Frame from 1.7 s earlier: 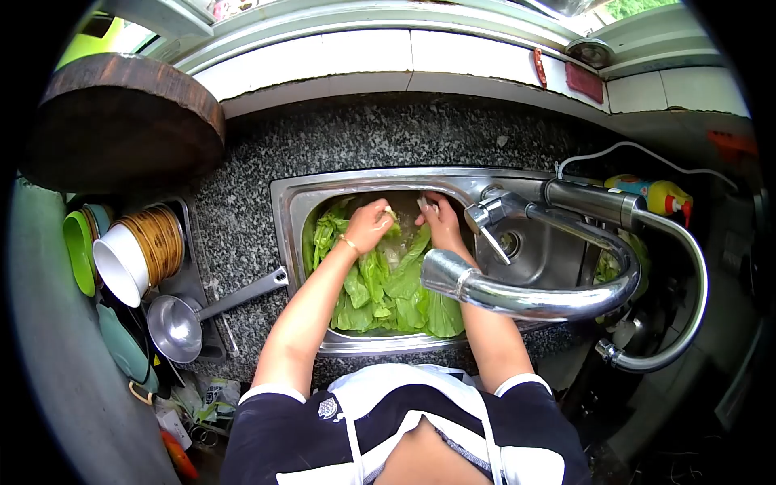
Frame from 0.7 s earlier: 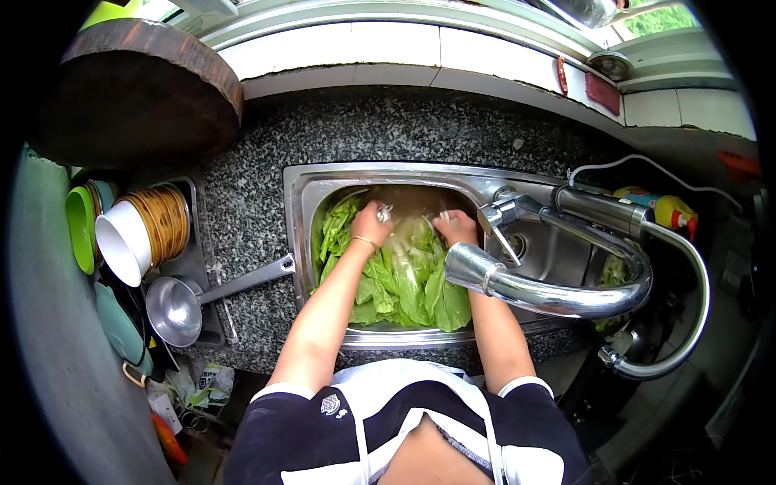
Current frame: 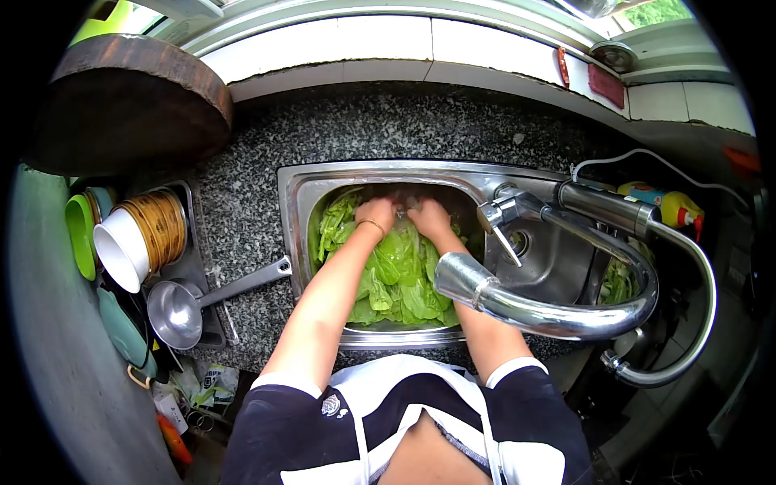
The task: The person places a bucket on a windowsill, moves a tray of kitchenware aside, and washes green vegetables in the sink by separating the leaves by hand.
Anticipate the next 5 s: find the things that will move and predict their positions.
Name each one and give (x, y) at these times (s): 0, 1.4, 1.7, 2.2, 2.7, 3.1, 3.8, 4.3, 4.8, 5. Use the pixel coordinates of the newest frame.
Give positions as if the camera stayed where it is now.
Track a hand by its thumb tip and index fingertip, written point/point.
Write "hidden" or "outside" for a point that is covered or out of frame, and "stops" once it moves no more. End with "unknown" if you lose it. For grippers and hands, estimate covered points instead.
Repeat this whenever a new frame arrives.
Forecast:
bunch of leafy greens: (403, 252) (422, 267) (454, 244) (439, 223) (400, 251) (466, 287) (562, 325) (625, 279) (625, 291) (622, 286)
left hand: (397, 206)/(394, 199) (411, 225)/(417, 217) (446, 272)/(424, 227) (399, 215)/(400, 194) (350, 211)/(343, 192) (382, 239)/(394, 216) (369, 334)/(362, 317) (399, 336)/(396, 324) (409, 317)/(405, 305) (406, 271)/(411, 261)
right hand: (408, 212)/(415, 203) (407, 236)/(420, 205) (428, 280)/(438, 255) (398, 255)/(406, 216) (387, 217)/(386, 203) (473, 309)/(490, 311) (606, 340)/(616, 339) (614, 282)/(638, 265) (626, 286)/(642, 276) (599, 317)/(605, 312)

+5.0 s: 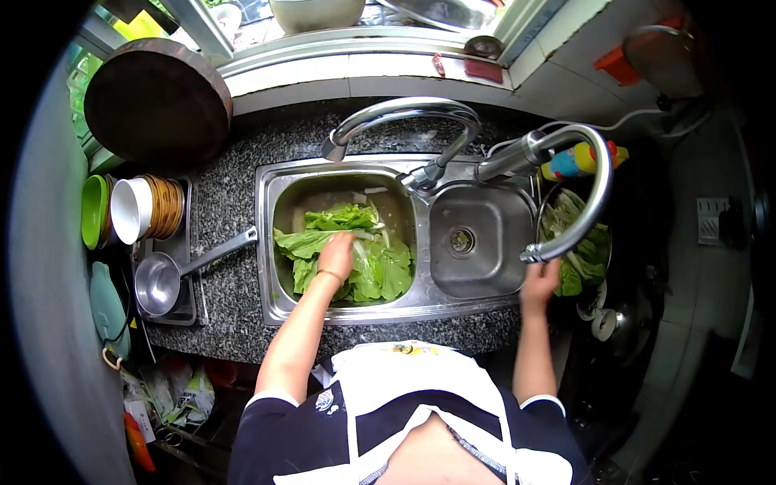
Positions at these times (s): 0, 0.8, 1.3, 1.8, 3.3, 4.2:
bunch of leafy greens: hidden (374, 262) (362, 250) (363, 262) (372, 238) (370, 241)
left hand: (349, 244)/(353, 236) (359, 222)/(361, 219) (340, 205)/(340, 193) (351, 216)/(345, 220) (359, 220)/(358, 216) (372, 230)/(365, 207)
right hand: (534, 257)/(538, 251) (373, 212)/(377, 208) (370, 217)/(373, 212) (357, 231)/(359, 223) (381, 212)/(384, 205) (371, 221)/(370, 215)

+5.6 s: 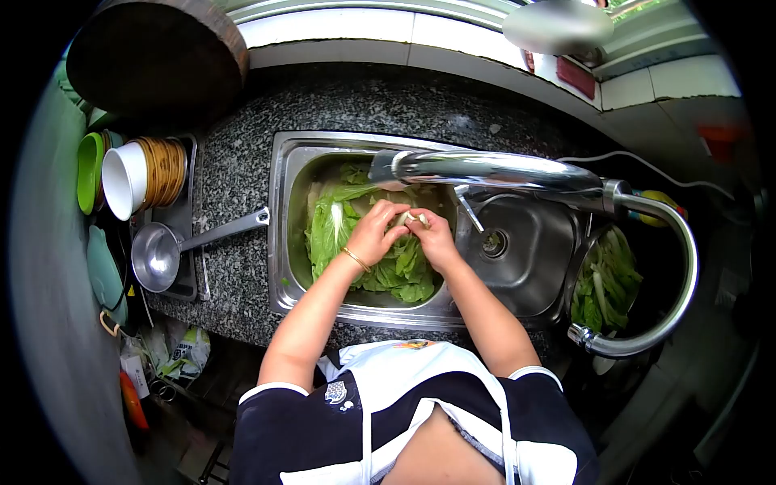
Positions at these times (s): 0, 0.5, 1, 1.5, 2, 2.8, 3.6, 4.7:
bunch of leafy greens: (406, 252) (395, 252) (391, 245) (388, 238) (391, 245) (408, 259) (414, 241) (397, 239)
left hand: (404, 227)/(404, 207) (385, 206)/(384, 207) (389, 217)/(387, 213) (372, 194)/(371, 189) (374, 210)/(374, 201) (402, 204)/(402, 196) (396, 227)/(389, 222) (352, 223)/(335, 210)
right hand: (408, 221)/(404, 215) (393, 211)/(395, 209) (389, 228)/(385, 213) (408, 217)/(400, 198) (391, 209)/(398, 202) (419, 265)/(424, 259) (426, 228)/(431, 217) (390, 199)/(396, 189)

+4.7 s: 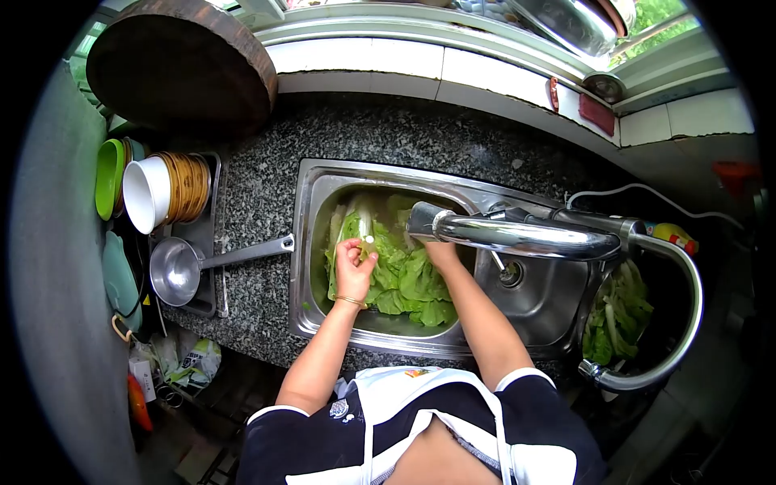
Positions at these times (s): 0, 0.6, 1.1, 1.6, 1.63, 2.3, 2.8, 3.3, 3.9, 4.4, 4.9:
bunch of leafy greens: (418, 269) (429, 300) (422, 293) (428, 287) (432, 287) (432, 308) (435, 303) (429, 298) (477, 309) (625, 336) (614, 319)
left hand: (375, 254)/(359, 240) (420, 237)/(411, 237) (386, 245)/(386, 245) (389, 262)/(388, 262) (396, 260)/(395, 259) (448, 259)/(450, 255) (447, 230)/(448, 223) (430, 287)/(438, 266) (418, 251)/(417, 241) (436, 261)/(422, 233) (416, 254)/(412, 225)
right hand: (413, 230)/(419, 220) (433, 307)/(444, 304) (430, 305)/(438, 300) (442, 301)/(451, 291) (444, 303)/(454, 293) (442, 307)/(452, 298) (446, 308)/(457, 298) (429, 283)/(434, 272) (501, 317)/(515, 308) (652, 346)/(663, 346) (598, 337)/(613, 333)

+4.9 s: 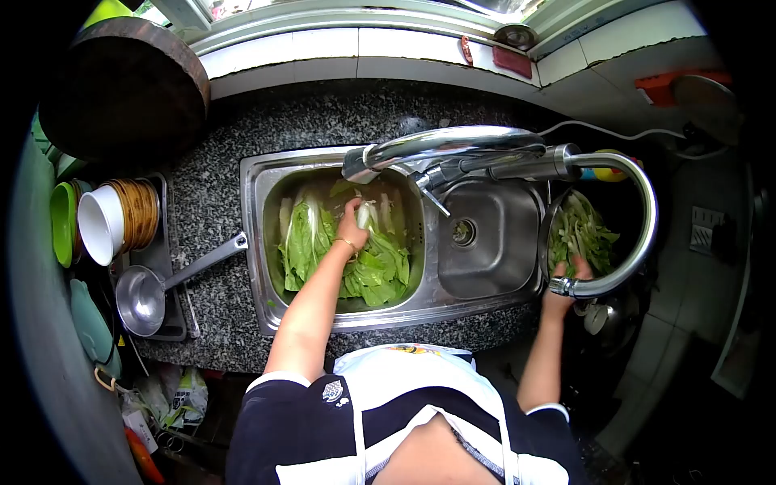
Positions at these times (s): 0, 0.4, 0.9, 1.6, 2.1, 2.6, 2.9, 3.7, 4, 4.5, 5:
bunch of leafy greens: (378, 249) (364, 255) (360, 252) (360, 248) (357, 258) (359, 259) (365, 258) (353, 261) (358, 250) (352, 253) (362, 266)
left hand: (365, 230)/(355, 203) (366, 234)/(360, 209) (356, 216)/(352, 214) (349, 221)/(352, 211) (349, 232)/(347, 226) (351, 237)/(352, 233) (341, 222)/(342, 209) (345, 234)/(345, 226) (343, 221)/(345, 216) (338, 203)/(336, 205) (346, 215)/(343, 215)
right hand: (562, 265)/(576, 258) (368, 228)/(374, 206) (362, 215)/(364, 214) (354, 217)/(354, 200) (365, 228)/(357, 217) (366, 217)/(366, 216) (370, 208)/(369, 200) (350, 227)/(355, 222) (354, 215)/(360, 213) (349, 222)/(351, 211) (370, 219)/(369, 204)

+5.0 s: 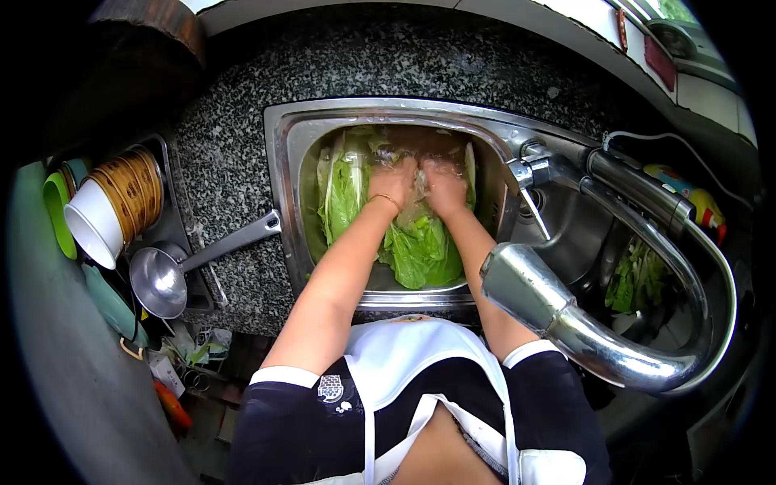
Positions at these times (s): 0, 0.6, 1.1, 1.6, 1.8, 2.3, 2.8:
bunch of leafy greens: (417, 233) (442, 235) (431, 185) (413, 210) (408, 226) (431, 237) (419, 197)
left hand: (403, 170)/(399, 167) (409, 234)/(413, 229) (390, 206)/(400, 191) (388, 234)/(379, 214) (360, 261)/(353, 236) (425, 256)/(424, 209) (391, 177)/(392, 174)
right hand: (432, 178)/(433, 159) (462, 261)/(475, 254) (404, 213)/(397, 207) (393, 257)/(391, 251) (384, 270)/(380, 264) (431, 242)/(478, 164) (446, 174)/(448, 171)

